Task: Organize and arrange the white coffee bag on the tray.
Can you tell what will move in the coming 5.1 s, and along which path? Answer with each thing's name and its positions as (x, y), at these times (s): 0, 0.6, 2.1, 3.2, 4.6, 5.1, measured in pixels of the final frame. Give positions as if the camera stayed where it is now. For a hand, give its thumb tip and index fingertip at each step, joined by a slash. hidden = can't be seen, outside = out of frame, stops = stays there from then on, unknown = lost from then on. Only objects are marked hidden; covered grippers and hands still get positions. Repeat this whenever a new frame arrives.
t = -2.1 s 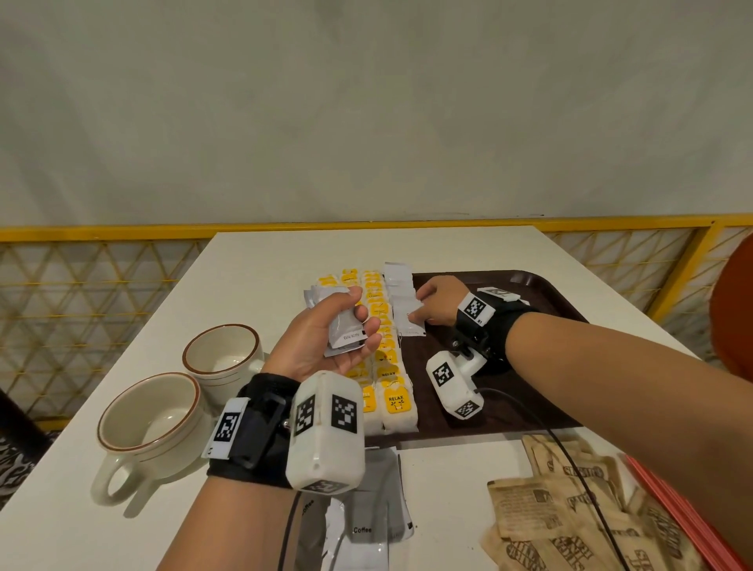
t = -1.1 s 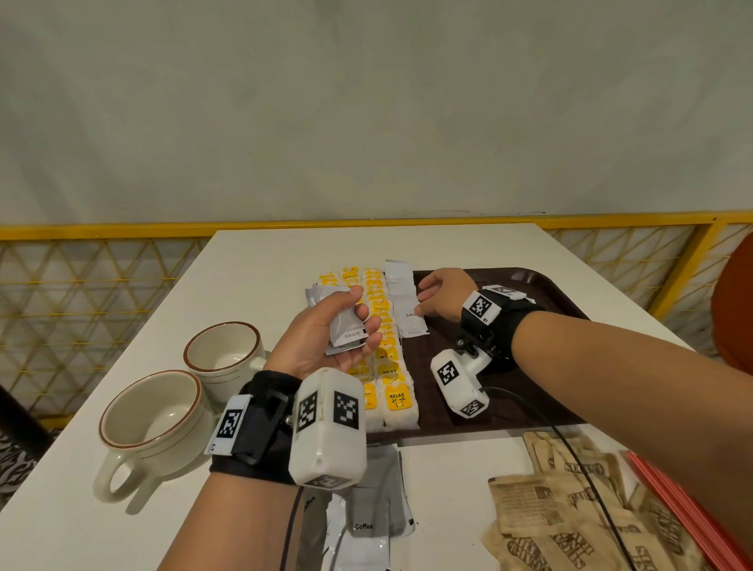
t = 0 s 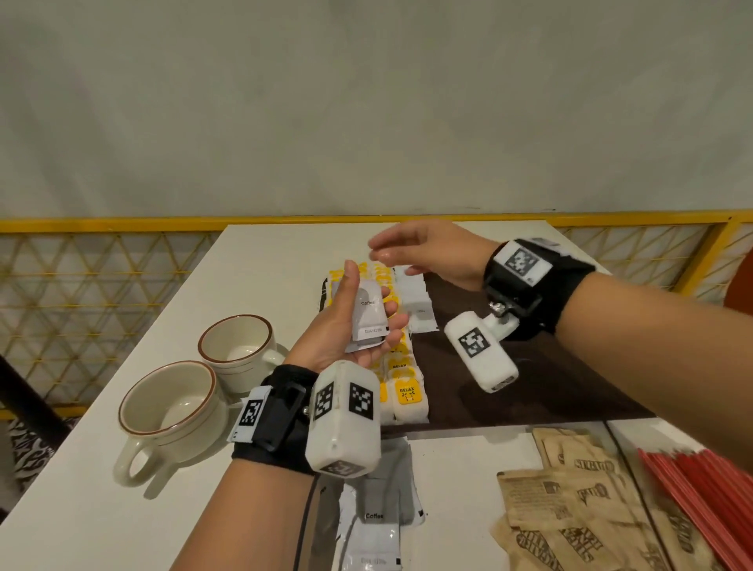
stack of white coffee sachets: (368, 316) (367, 320) (347, 310) (351, 312) (420, 293) (411, 284)
white coffee sachet: hidden (384, 298) (424, 327) (423, 328) (436, 338) (438, 349)
left hand: (350, 259)/(391, 288) (350, 256)/(397, 284) (333, 253)/(375, 281) (352, 269)/(375, 283) (423, 313)/(419, 311) (414, 319)/(405, 309)
right hand: (382, 257)/(374, 246) (387, 307)/(388, 300) (433, 331)/(434, 299) (432, 319)/(433, 297) (441, 340)/(447, 331) (448, 355)/(451, 339)

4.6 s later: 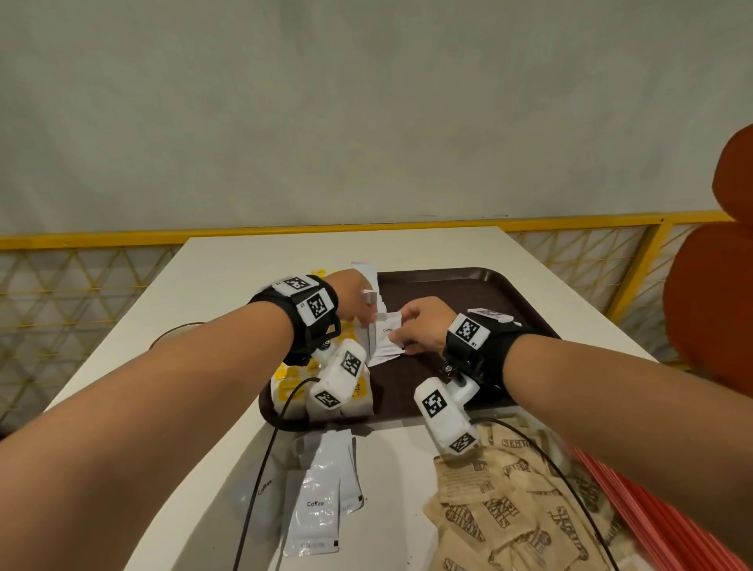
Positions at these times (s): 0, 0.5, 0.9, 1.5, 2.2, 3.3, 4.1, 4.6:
stack of white coffee sachets: (369, 297) (361, 288) (354, 282) (344, 271) hidden hidden hidden hidden
white coffee sachet: (387, 339) (389, 349) (383, 346) (379, 349) (389, 355) (379, 351) stops
left hand: (372, 315)/(370, 314) (365, 321)/(358, 313) (364, 319)/(356, 313) (353, 273)/(351, 295) (367, 318)/(362, 317) (349, 292)/(345, 298) (315, 268)/(302, 281) (317, 268)/(302, 288)
right hand: (390, 340)/(395, 331) (396, 353)/(398, 338) (386, 350)/(393, 333) (385, 341)/(390, 318) (395, 353)/(406, 348) (392, 324)/(390, 324) (387, 308)/(377, 312) (387, 299)/(383, 290)

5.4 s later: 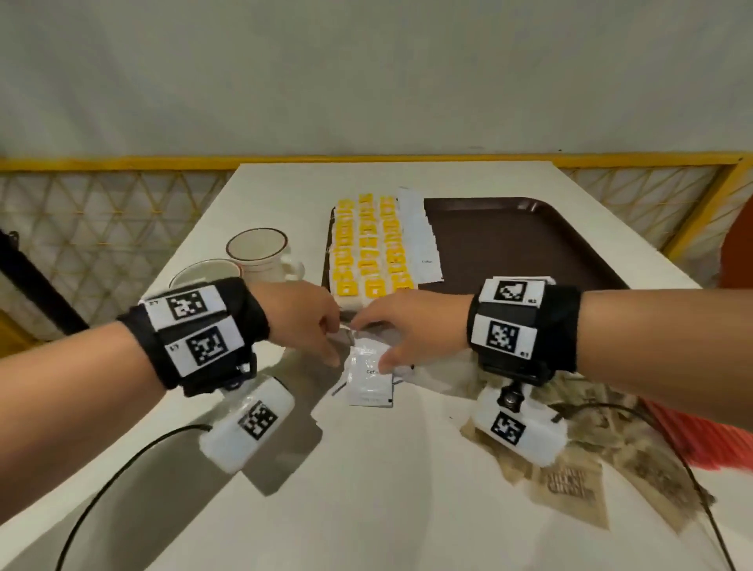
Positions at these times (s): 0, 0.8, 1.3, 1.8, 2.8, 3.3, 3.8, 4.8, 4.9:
bunch of white coffee sachets: (369, 371) (410, 360) (452, 315) (443, 305) (438, 296) (427, 296) (420, 313) (415, 305) (418, 306)
left hand: (342, 361)/(327, 340) (359, 309)/(368, 304) (456, 288)/(460, 306) (455, 298)/(455, 300) (437, 283)/(445, 286) (434, 292)/(439, 286) (415, 263)/(440, 293) (440, 267)/(445, 290) (436, 266)/(446, 285)
right hand: (374, 367)/(349, 325) (407, 370)/(397, 333) (442, 319)/(439, 294) (447, 311)/(445, 265) (464, 285)/(461, 268) (469, 286)/(456, 268) (442, 305)/(435, 285) (425, 311)/(411, 279) (426, 299)/(419, 282)

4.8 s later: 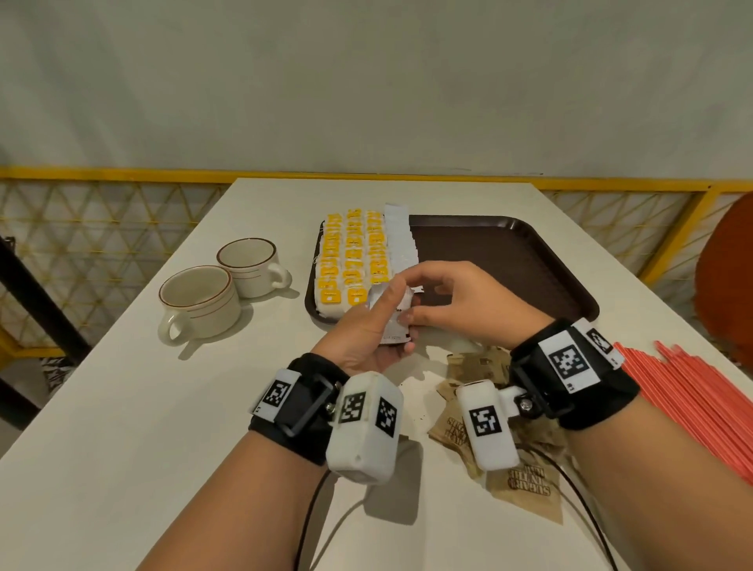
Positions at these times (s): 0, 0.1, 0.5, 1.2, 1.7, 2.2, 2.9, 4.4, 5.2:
bunch of white coffee sachets: (393, 313) (396, 315) (389, 316) (365, 304) (356, 298) (355, 298) (357, 301) (408, 265) (410, 250)
white coffee sachet: hidden hidden (393, 310) (425, 259) (412, 284) (411, 290) (410, 288) (418, 293) (418, 293)
left hand: (409, 274)/(419, 299) (405, 273)/(421, 294) (357, 253)/(426, 296) (337, 250)/(395, 286) (320, 245)/(379, 278) (320, 245)/(379, 277) (323, 245)/(382, 280) (394, 219)/(412, 243) (393, 228)/(425, 217)
right hand: (399, 317)/(387, 286) (400, 306)/(394, 290) (401, 311)/(400, 289) (434, 262)/(431, 250) (425, 281)/(425, 268) (423, 299)/(426, 273) (415, 304)/(420, 289) (416, 260)/(414, 244) (431, 271)/(435, 263)

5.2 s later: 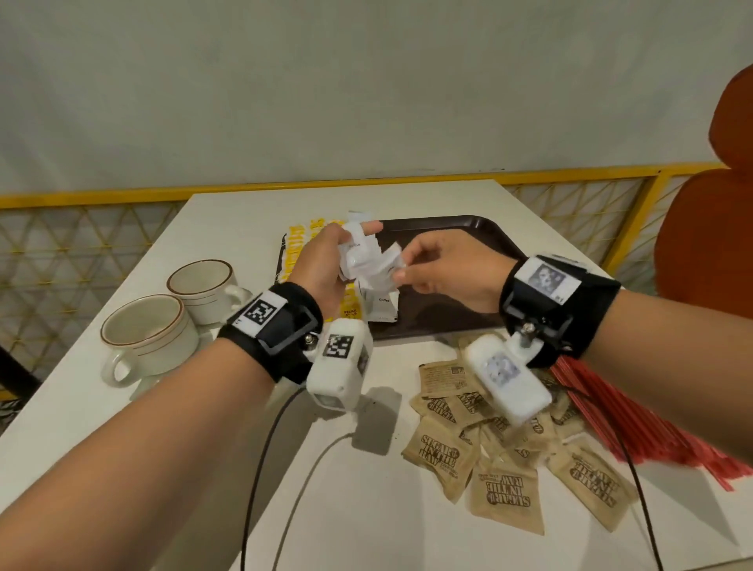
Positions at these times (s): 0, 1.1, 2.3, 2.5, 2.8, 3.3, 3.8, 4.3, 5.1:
bunch of white coffee sachets: (371, 261) (395, 284) (400, 302) (398, 301) (396, 299) (393, 300) (394, 303) (386, 307) (383, 309)
left hand: (351, 240)/(384, 227) (388, 264)/(392, 267) (363, 287)/(359, 282) (365, 277)/(359, 277) (376, 267)/(366, 265) (372, 269)/(360, 266) (377, 268)/(375, 271) (371, 274)/(369, 273) (344, 233)/(349, 234)
right hand: (394, 282)/(397, 274) (402, 286)/(396, 270) (404, 303)/(413, 305) (402, 300)/(407, 304) (400, 296)/(409, 300) (399, 298)/(406, 294) (400, 304)/(406, 293) (393, 320)/(402, 305) (398, 302)/(389, 291)

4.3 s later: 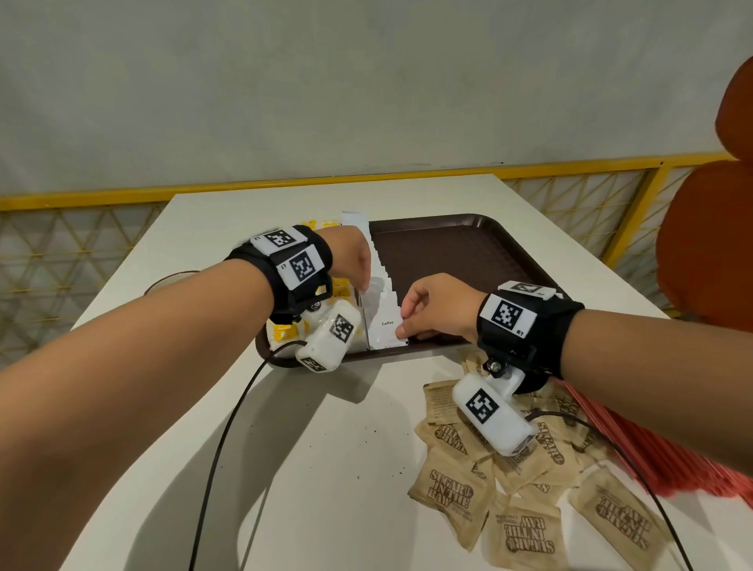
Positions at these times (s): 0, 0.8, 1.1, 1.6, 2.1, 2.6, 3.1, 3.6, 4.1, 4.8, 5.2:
left hand: (369, 283)/(366, 282) (339, 239)/(343, 239) (346, 274)/(357, 277) (339, 260)/(348, 259) (353, 268)/(355, 270) (365, 294)/(362, 289) (370, 292)/(362, 291) (363, 292)/(354, 290) (325, 226)/(323, 242) (314, 230)/(314, 244) (292, 258)/(274, 234)
right hand: (394, 334)/(403, 318) (398, 314)/(388, 300) (401, 305)/(388, 285) (387, 284)/(380, 262) (400, 281)/(390, 264) (386, 342)/(389, 323) (386, 341)/(392, 310) (388, 326)/(390, 301) (386, 317)/(375, 290) (400, 300)/(398, 294) (399, 289)/(398, 287)

